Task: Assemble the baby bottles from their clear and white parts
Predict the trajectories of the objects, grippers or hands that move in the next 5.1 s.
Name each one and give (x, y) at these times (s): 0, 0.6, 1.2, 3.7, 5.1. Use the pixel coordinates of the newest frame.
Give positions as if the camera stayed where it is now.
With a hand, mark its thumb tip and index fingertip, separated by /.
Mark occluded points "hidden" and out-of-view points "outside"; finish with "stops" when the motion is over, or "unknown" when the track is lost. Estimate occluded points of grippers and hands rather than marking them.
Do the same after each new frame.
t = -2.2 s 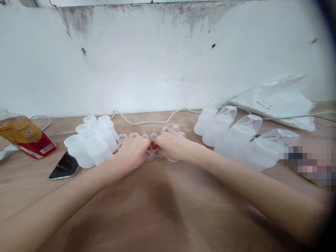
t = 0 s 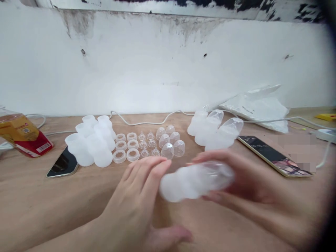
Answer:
white bottle body: (178, 185) (109, 196) (126, 188) hidden (67, 167)
clear dome cap: (216, 175) (159, 187) (176, 168) (172, 164) (172, 164)
white screw ring: (198, 180) (144, 191) (134, 180) (156, 170) (142, 195)
clear pointed nipple: (211, 176) (157, 188) (142, 177) (166, 169) (148, 193)
left hand: (187, 224)/(171, 163) (142, 197)/(148, 181) (142, 183)/(138, 175) unknown
right hand: (213, 193)/(203, 161) (150, 204)/(151, 179) (175, 169)/(173, 162) (163, 175)/(143, 162) (145, 189)/(145, 185)

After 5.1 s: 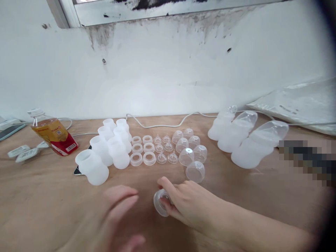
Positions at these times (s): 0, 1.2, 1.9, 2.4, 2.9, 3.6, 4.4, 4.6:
white bottle body: (250, 152) (250, 152) (250, 152) (175, 193) (159, 203) (167, 223) (167, 234) (131, 210)
clear dome cap: (273, 132) (273, 132) hidden hidden (175, 184) (199, 220) (200, 236) (280, 213)
white screw ring: (162, 203) (149, 172) stops
white screw ring: (262, 140) (262, 140) hidden hidden (165, 192) (179, 220) (182, 233) (144, 209)
clear pointed nipple: (167, 201) (162, 169) stops
clear pointed nipple: hidden hidden hidden hidden hidden (196, 220) (159, 204) (154, 202)
left hand: (144, 234)/(141, 191) (149, 177)/(150, 166) (149, 177)/(149, 166) (195, 236)/(180, 170) unknown
right hand: (164, 196)/(164, 192) (162, 170)/(165, 166) (241, 122)/(280, 125) unknown

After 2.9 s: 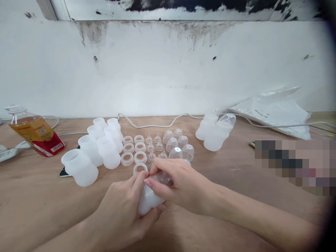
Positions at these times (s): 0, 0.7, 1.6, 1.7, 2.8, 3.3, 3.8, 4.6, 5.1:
white bottle body: (149, 200) (155, 217) (155, 228) (120, 208) (150, 200) (147, 201) (96, 178) (98, 168) (101, 168)
clear dome cap: (163, 181) (183, 212) (184, 226) (248, 201) (198, 167) stops
white screw ring: (154, 189) (166, 214) (168, 226) (134, 207) (162, 196) (160, 193) (167, 201) (163, 207) (159, 208)
clear pointed nipple: hidden (180, 211) (148, 200) (143, 199) (174, 196) (173, 199) (173, 201) (166, 204) (162, 205)
right hand: (148, 181)/(154, 181) (177, 233)/(171, 205) (221, 244)/(200, 240) (230, 195)/(223, 180) (160, 212)/(163, 207) (156, 191)/(150, 174) (171, 214)/(158, 190) (169, 216)/(163, 205) (163, 209)/(166, 207)

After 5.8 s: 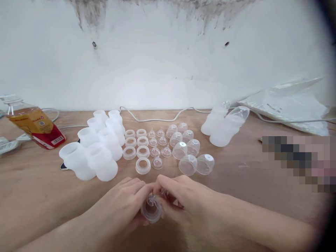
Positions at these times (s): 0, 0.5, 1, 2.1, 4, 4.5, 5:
white bottle body: (223, 133) (223, 133) (223, 133) (181, 164) (210, 133) (187, 154) (131, 177)
clear dome cap: (239, 115) (239, 115) (239, 115) hidden (222, 198) stops
white screw ring: (151, 209) (131, 184) (132, 171) hidden hidden hidden hidden
white screw ring: (232, 122) (232, 122) (232, 122) (227, 159) (244, 126) (205, 153) (149, 173)
clear pointed nipple: (161, 196) (169, 167) (169, 165) hidden hidden hidden hidden
clear pointed nipple: hidden hidden hidden (255, 152) (260, 115) (225, 149) (163, 170)
left hand: (146, 214)/(154, 202) (126, 185)/(133, 174) (129, 175)/(135, 161) (199, 202)/(186, 139) (281, 140)/(225, 134) (236, 179)/(200, 146) (138, 194)/(140, 160)
right hand: (162, 201)/(164, 204) (175, 165)/(177, 168) (170, 163)/(173, 156) (218, 135)/(225, 134) unknown

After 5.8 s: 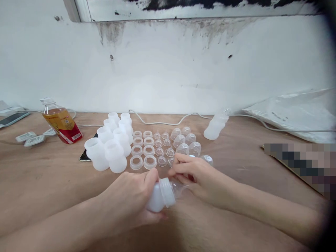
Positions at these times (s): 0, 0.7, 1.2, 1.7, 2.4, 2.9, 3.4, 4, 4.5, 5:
white bottle body: (155, 197) (162, 190) (162, 192) (72, 182) (91, 167) (93, 164) stops
white screw ring: (167, 192) (176, 186) (177, 190) (172, 191) (158, 194) (157, 192) (142, 190) (148, 178) (154, 174) (153, 174)
clear pointed nipple: (179, 190) (186, 185) (187, 191) (176, 192) (160, 192) (159, 189) (154, 184) (163, 177) (164, 172) (166, 172)
left hand: (161, 209)/(156, 188) (168, 194)/(161, 181) (160, 196)/(157, 184) (86, 178)/(79, 175) (107, 169)/(97, 158) (109, 187)/(98, 168) (142, 197)/(146, 187) (143, 182)/(150, 172) (150, 179)/(154, 172) (153, 180)/(158, 164)

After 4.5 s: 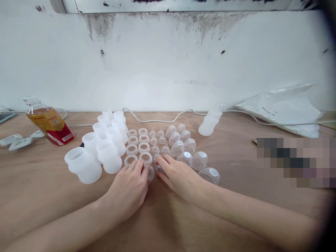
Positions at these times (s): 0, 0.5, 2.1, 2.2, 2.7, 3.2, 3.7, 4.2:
white bottle body: (208, 125) (208, 125) (127, 219) (124, 222) (129, 218) (131, 219) (159, 192) (162, 168)
clear dome cap: (218, 111) (218, 111) (199, 180) (198, 180) (191, 175) (188, 172) (190, 166) hidden
white screw ring: (214, 115) (214, 115) (144, 212) (142, 215) (146, 212) (145, 210) (170, 185) (172, 164)
clear pointed nipple: hidden hidden (155, 207) (155, 207) (157, 205) (155, 205) (181, 185) hidden
left hand: (145, 178)/(149, 170) (148, 178)/(152, 162) unknown
right hand: (164, 172)/(159, 169) (210, 103)/(218, 87) (201, 188)/(196, 173) (199, 187)/(193, 172) (187, 180)/(181, 158) (183, 177)/(179, 153) (157, 193)/(163, 198) (170, 161)/(166, 162)

